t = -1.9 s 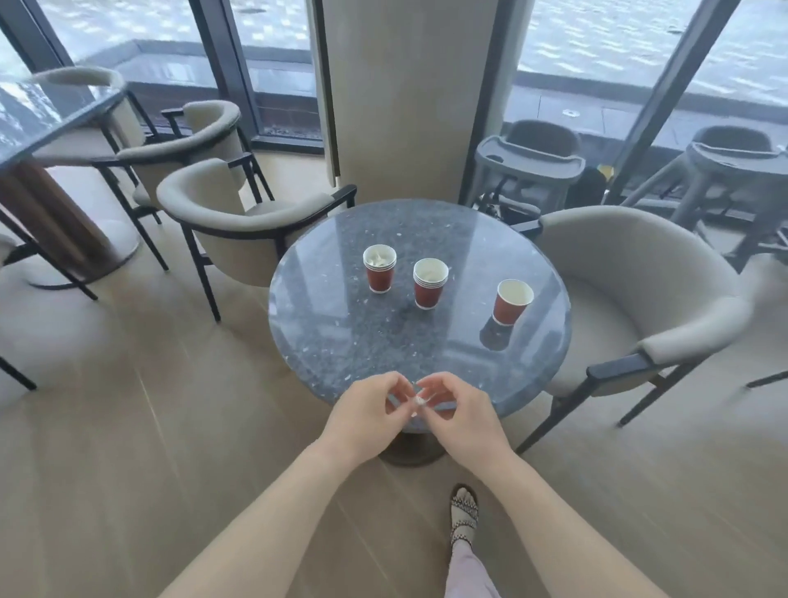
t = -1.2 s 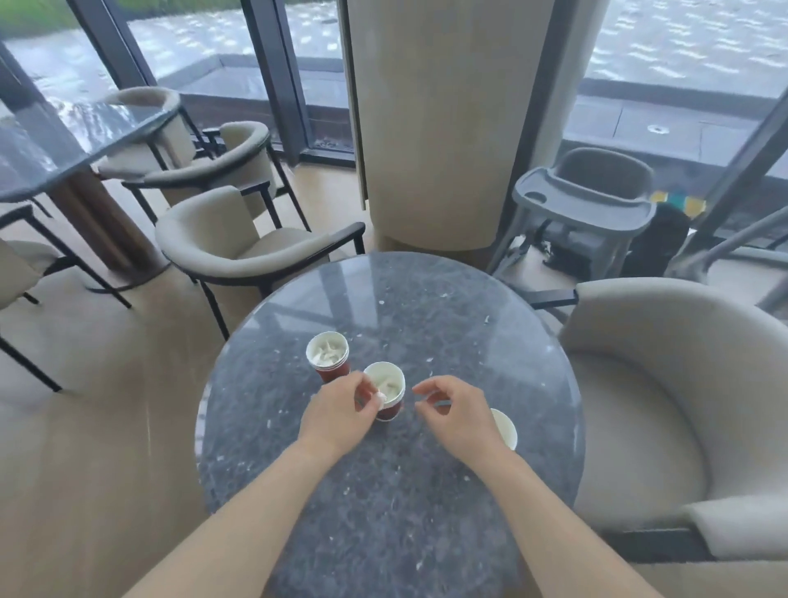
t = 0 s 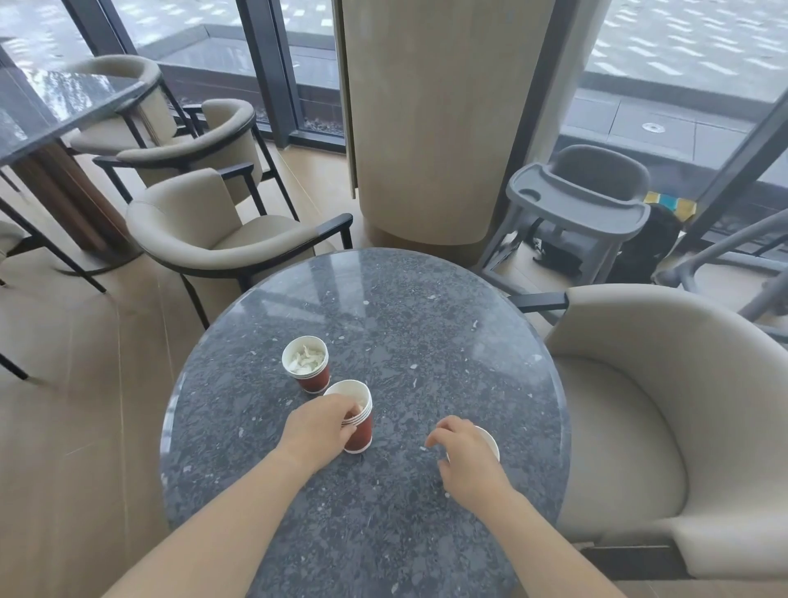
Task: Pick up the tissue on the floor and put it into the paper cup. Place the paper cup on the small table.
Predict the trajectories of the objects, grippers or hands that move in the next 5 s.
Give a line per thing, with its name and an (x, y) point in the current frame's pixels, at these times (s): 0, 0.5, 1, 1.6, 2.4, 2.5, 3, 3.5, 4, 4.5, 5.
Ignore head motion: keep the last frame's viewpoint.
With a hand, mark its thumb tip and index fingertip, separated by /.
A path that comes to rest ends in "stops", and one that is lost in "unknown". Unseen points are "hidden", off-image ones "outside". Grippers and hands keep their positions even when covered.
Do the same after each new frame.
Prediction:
stack of red paper cups with paper scraps: (307, 364) (307, 364) (311, 360) (328, 337) (386, 331) (384, 332) (358, 325) (382, 333) (391, 362) (393, 369) (407, 407)
single red paper cup: (479, 450) (415, 405) (392, 369) (387, 359) (412, 368) (413, 370) (382, 355) (393, 363) (393, 363) (386, 382) (404, 423)
left hand: (353, 417)/(355, 409) (347, 419)/(345, 415) (311, 377)/(317, 357) (319, 351)/(328, 343) (377, 344)/(385, 335) (376, 344)/(384, 334) (351, 341)/(359, 328) (374, 346)/(383, 338) (369, 362)/(376, 353) (329, 397)/(340, 392) (356, 416)/(354, 387)
right hand: (444, 454)/(425, 441) (420, 430)/(396, 425) (418, 394)/(393, 392) (408, 380)/(399, 381) (427, 382)/(422, 373) (422, 386)/(418, 375) (414, 378)/(390, 369) (423, 376)/(411, 362) (404, 368)/(398, 341) (401, 385)/(394, 383) (429, 451)/(419, 435)

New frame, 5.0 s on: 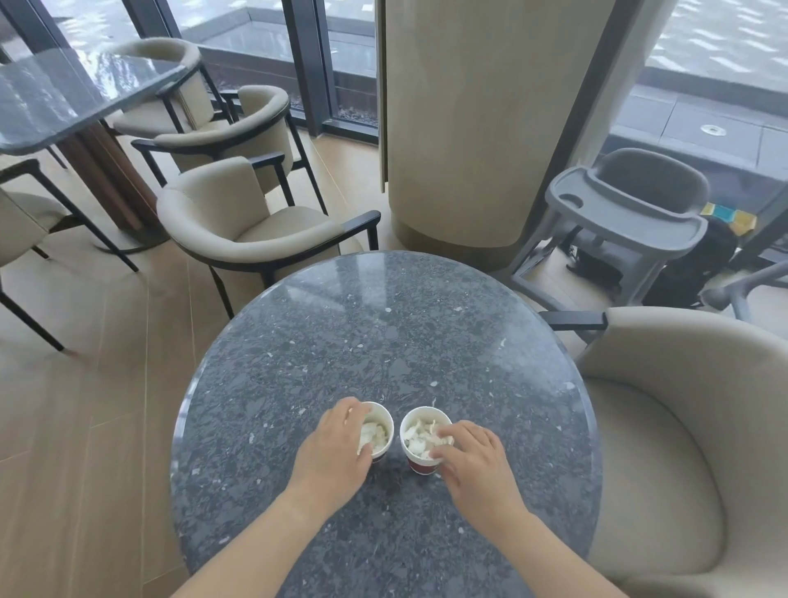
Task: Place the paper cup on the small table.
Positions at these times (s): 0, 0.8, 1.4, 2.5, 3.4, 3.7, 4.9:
stack of red paper cups with tissues: (373, 432) (383, 456) (380, 513) outside hidden hidden hidden
stack of red paper cups with paper scraps: (425, 435) (429, 449) (445, 525) hidden hidden hidden hidden
single red paper cup: (421, 466) (424, 497) outside hidden hidden hidden hidden
left hand: (369, 441)/(370, 408) (377, 455)/(395, 439) (369, 523)/(394, 508) unknown
right hand: (445, 486)/(435, 468) (437, 482)/(430, 467) (443, 558)/(442, 531) unknown

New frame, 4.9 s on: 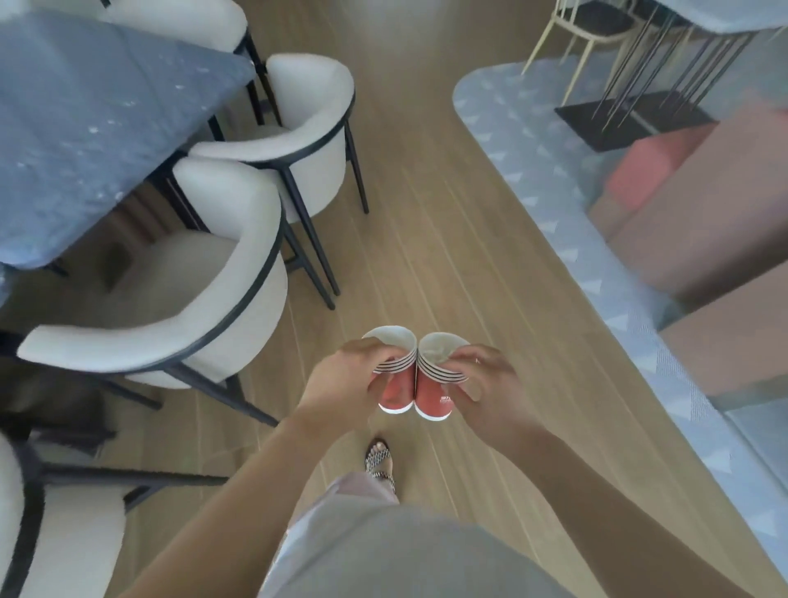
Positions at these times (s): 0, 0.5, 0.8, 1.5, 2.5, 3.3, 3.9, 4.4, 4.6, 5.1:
stack of red paper cups with tissues: (393, 367) (408, 154) (424, 75) outside outside outside outside outside outside outside
stack of red paper cups with paper scraps: (440, 366) (438, 164) (449, 80) outside outside outside outside outside outside outside
single red paper cup: (433, 401) (432, 183) (445, 96) outside outside outside outside outside outside outside
left hand: (383, 374)/(408, 356) (401, 160)/(414, 149) (418, 77)/(428, 70) outside outside outside outside outside outside outside
right hand: (453, 389)/(443, 368) (448, 181)/(441, 167) (457, 92)/(450, 81) outside outside outside outside outside outside outside

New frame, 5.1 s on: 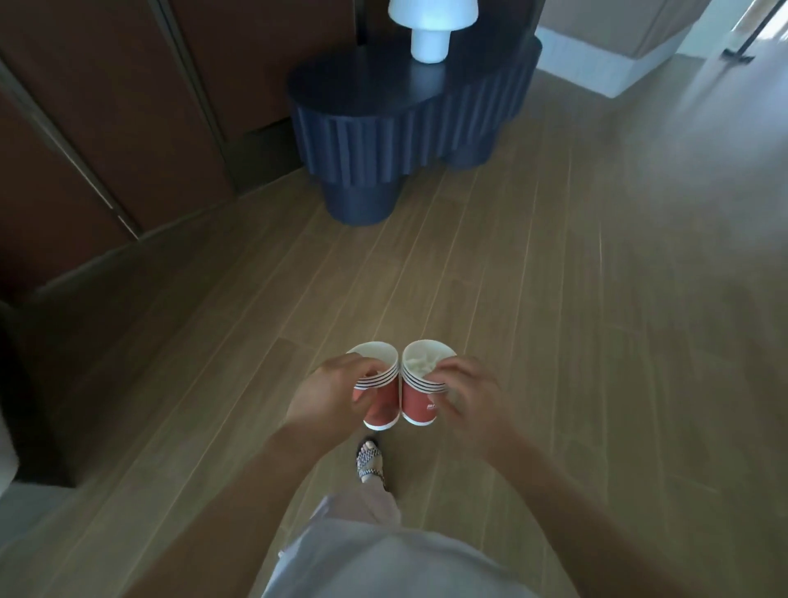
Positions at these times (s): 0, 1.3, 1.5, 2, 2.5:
stack of red paper cups with tissues: (378, 385) (400, 66) (395, 37) (380, 29) (364, 43)
stack of red paper cups with paper scraps: (425, 374) (417, 64) (412, 44) (396, 26) (378, 35)
single red paper cup: (419, 407) (416, 75) (410, 54) (396, 33) hidden
left hand: (365, 393)/(383, 369) (401, 64)/(407, 64) (401, 42)/(398, 38) (383, 31)/(384, 31) (364, 45)/(364, 45)
right hand: (436, 394)/(428, 378) (421, 69)/(415, 65) (412, 49)/(409, 46) (397, 31)/(398, 30) (382, 39)/(383, 39)

